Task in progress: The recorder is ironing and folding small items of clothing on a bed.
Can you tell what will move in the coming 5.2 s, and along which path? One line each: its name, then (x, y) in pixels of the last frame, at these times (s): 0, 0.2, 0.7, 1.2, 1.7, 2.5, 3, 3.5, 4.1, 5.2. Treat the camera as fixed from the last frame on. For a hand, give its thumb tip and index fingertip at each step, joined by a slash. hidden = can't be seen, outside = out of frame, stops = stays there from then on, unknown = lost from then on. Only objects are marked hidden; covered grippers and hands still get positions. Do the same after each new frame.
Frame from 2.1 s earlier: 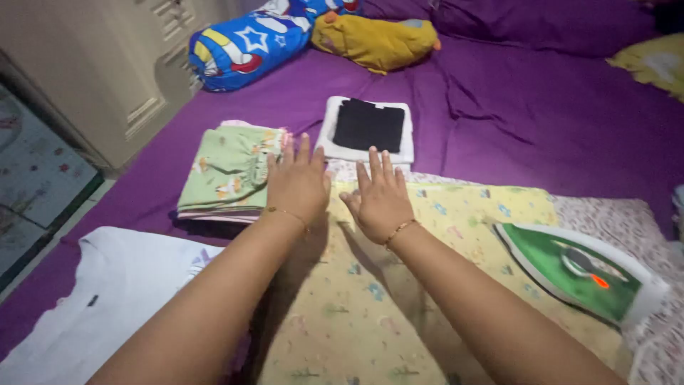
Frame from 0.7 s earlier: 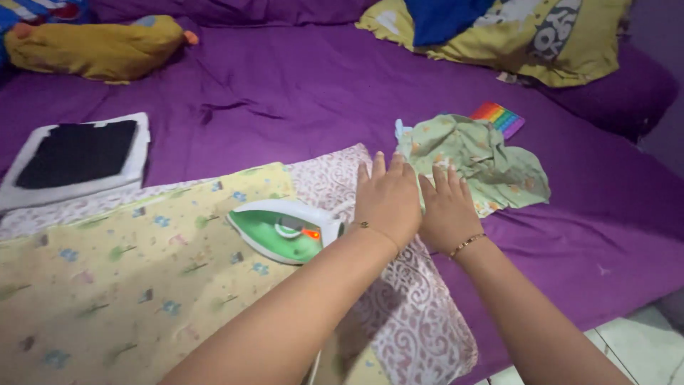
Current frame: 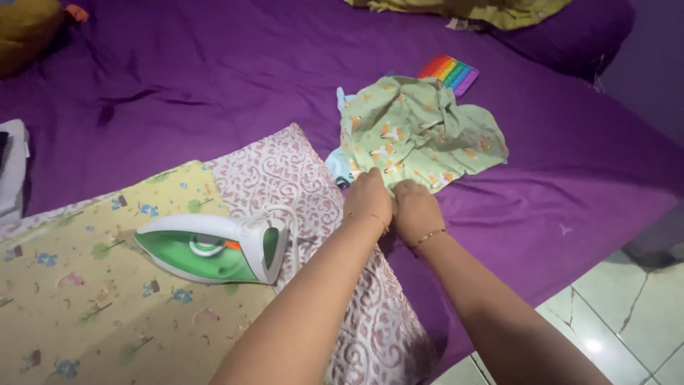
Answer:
light green fox-print buttoned shirt: (417, 134) (416, 130) (387, 214) (164, 329) (91, 361) (108, 356) outside outside (68, 373) outside
left hand: (378, 186)/(375, 180) (383, 184)/(363, 150) (334, 217)/(358, 199) outside outside outside outside outside outside outside
right hand: (394, 198)/(397, 196) (394, 180)/(403, 179) (382, 176)/(388, 173) (163, 313)/(204, 309) outside (78, 342)/(64, 306) outside (4, 322)/outside outside (113, 335)/(87, 329)

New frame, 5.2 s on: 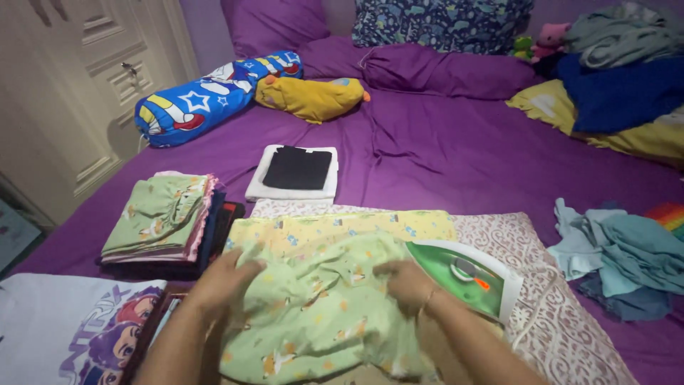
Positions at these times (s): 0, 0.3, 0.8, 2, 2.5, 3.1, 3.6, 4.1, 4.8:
green and white iron: (468, 278) (468, 278) (468, 278) (357, 280) (343, 276) (432, 306) (426, 302) (350, 259) (481, 267)
light green fox-print buttoned shirt: (321, 308) (339, 182) (341, 291) (337, 281) stops
left hand: (256, 254)/(254, 248) (234, 107)/(235, 83) (282, 311)/(270, 305) (258, 298)/(252, 284) stops
right hand: (396, 286)/(375, 275) (452, 127)/(447, 113) (437, 324)/(441, 326) (333, 260)/(360, 261) (314, 259)/(340, 257) (411, 307)/(436, 290) (409, 306)/(434, 286) (322, 245)/(349, 240) (430, 275)/(444, 265)

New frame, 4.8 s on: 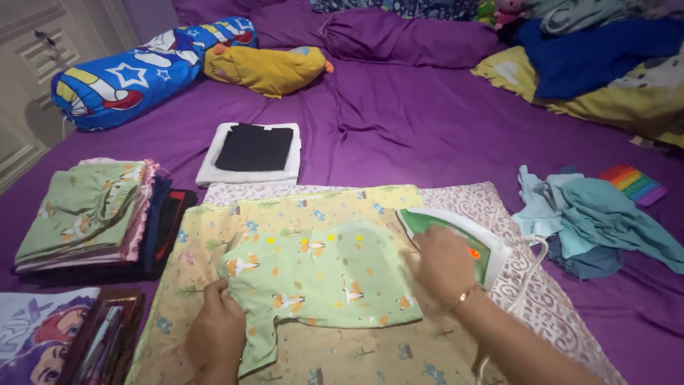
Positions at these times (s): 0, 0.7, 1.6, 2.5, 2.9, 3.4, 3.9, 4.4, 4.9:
green and white iron: (454, 242) (454, 242) (454, 242) (448, 243) (429, 228) (254, 296) (361, 312) (381, 255) (307, 283)
light green fox-print buttoned shirt: (321, 278) (313, 271) (337, 267) (334, 268) (338, 279) (348, 266) (323, 262) (320, 255) (328, 236)
left hand: (226, 294)/(221, 284) (252, 251)/(268, 264) (250, 330)/(234, 345) (248, 286)/(238, 276) (256, 326)/(240, 348) outside (251, 327)/(236, 335) (261, 237)/(252, 226) (240, 317)/(232, 328)
right hand: (404, 256)/(417, 244) (392, 249)/(392, 257) (435, 336)/(439, 333) (432, 230)/(457, 220) (406, 200)/(439, 199) (218, 278)/(251, 268) (333, 306)/(363, 288) (364, 222)/(398, 230) (273, 264)/(304, 254)

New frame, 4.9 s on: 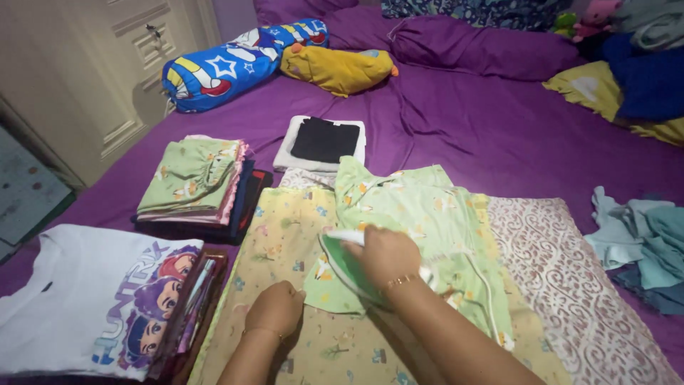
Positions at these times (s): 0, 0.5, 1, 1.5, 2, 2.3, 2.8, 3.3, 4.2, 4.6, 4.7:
green and white iron: (372, 269) (323, 290) (411, 272) (423, 268) (423, 268) (423, 268) (423, 268) (423, 268) (450, 313) (471, 280) (440, 273)
light green fox-print buttoned shirt: (411, 235) (411, 235) (411, 235) (411, 235) (411, 235) (411, 235) (411, 235) (411, 235) (392, 254) (385, 255) (385, 255)
left hand: (302, 292)/(292, 301) (257, 228)/(255, 240) (319, 275)/(313, 276) (310, 272)/(309, 270) (312, 272)/(311, 268) (312, 272)/(310, 269) (315, 274)/(313, 271) (326, 270)/(313, 258) (310, 267)/(286, 278) (278, 263)/(274, 270) (279, 263)/(274, 270)
right hand: (341, 247)/(369, 243) (290, 282)/(322, 275) (388, 251)/(416, 249) (480, 317)/(481, 296) (404, 223)/(408, 216) (417, 234)/(422, 227) (508, 303)/(520, 281) (441, 229)/(456, 215) (426, 306)/(453, 285) (442, 265)/(477, 265) (414, 263)/(445, 256)

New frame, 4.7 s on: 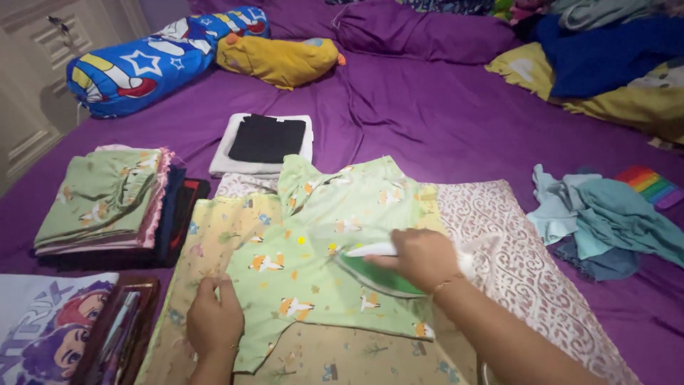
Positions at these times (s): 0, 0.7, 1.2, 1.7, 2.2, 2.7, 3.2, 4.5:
green and white iron: (395, 267) (492, 254) stops
light green fox-print buttoned shirt: (329, 259) (329, 259) (341, 270) (353, 280) (345, 258) (357, 256) (368, 270) (355, 304)
left hand: (226, 279)/(222, 287) (228, 276)/(221, 284) (250, 320)/(247, 303) (297, 269)/(290, 254) (292, 229)/(287, 221) (295, 231)/(287, 227) (313, 230)/(302, 222) (260, 359)/(243, 324)
right hand: (368, 262)/(398, 250) (445, 241)/(464, 220) (430, 324)/(427, 317) (395, 290)/(391, 274) (351, 208)/(353, 195) (362, 193)/(362, 187) (404, 214)/(404, 196) (455, 363)/(475, 356)

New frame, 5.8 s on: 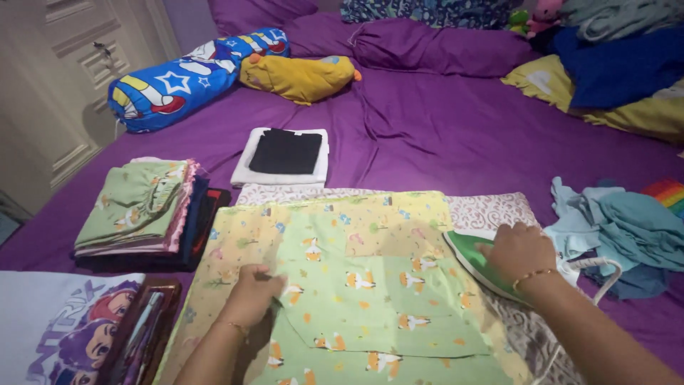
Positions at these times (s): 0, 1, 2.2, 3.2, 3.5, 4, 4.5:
green and white iron: (500, 264) (294, 326) (301, 233) (470, 296) (417, 332) (460, 278) (372, 262)
left hand: (277, 282)/(262, 272) outside (276, 307)/(258, 292) (266, 294)/(258, 286) (264, 296)/(254, 288) stops
right hand: (478, 249)/(507, 238) (261, 319)/(296, 301) (272, 226)/(298, 217) (452, 282)/(475, 270) (401, 332)/(430, 308) (438, 268)/(471, 262) (348, 256)/(374, 243)

